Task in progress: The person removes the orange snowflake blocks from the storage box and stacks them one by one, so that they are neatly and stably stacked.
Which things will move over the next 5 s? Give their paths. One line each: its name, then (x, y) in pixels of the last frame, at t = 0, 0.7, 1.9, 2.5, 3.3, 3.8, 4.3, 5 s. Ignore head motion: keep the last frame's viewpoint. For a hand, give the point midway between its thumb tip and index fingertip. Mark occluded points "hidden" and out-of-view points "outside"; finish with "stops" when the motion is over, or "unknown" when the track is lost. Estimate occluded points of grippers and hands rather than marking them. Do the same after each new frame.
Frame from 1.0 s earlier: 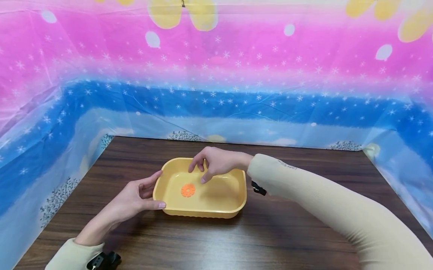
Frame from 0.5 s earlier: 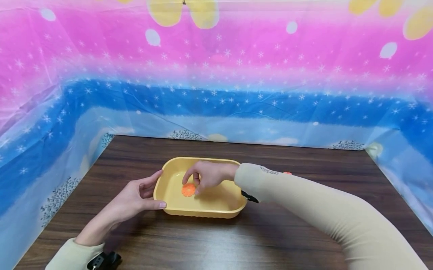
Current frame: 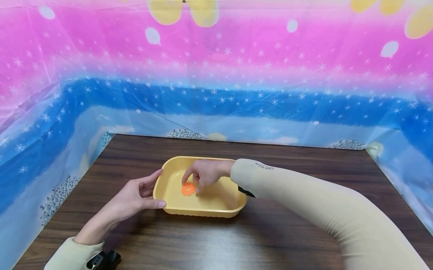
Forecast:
orange snowflake block: (188, 189) (188, 189) (182, 191) (184, 187) (186, 186) (193, 183) (209, 178) (237, 172)
right hand: (188, 186) (187, 186) (181, 188) (183, 184) (185, 182) (193, 180) (208, 175) (234, 171)

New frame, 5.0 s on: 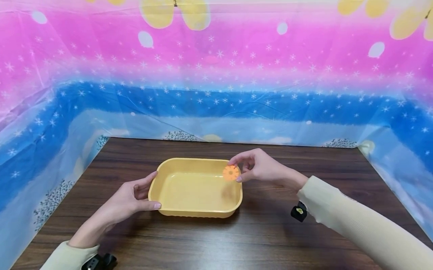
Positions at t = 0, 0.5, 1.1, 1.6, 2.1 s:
orange snowflake block: (231, 173) (251, 168) (275, 168) (283, 174) (282, 175)
right hand: (228, 171) (248, 167) (271, 167) (278, 172) (278, 173)

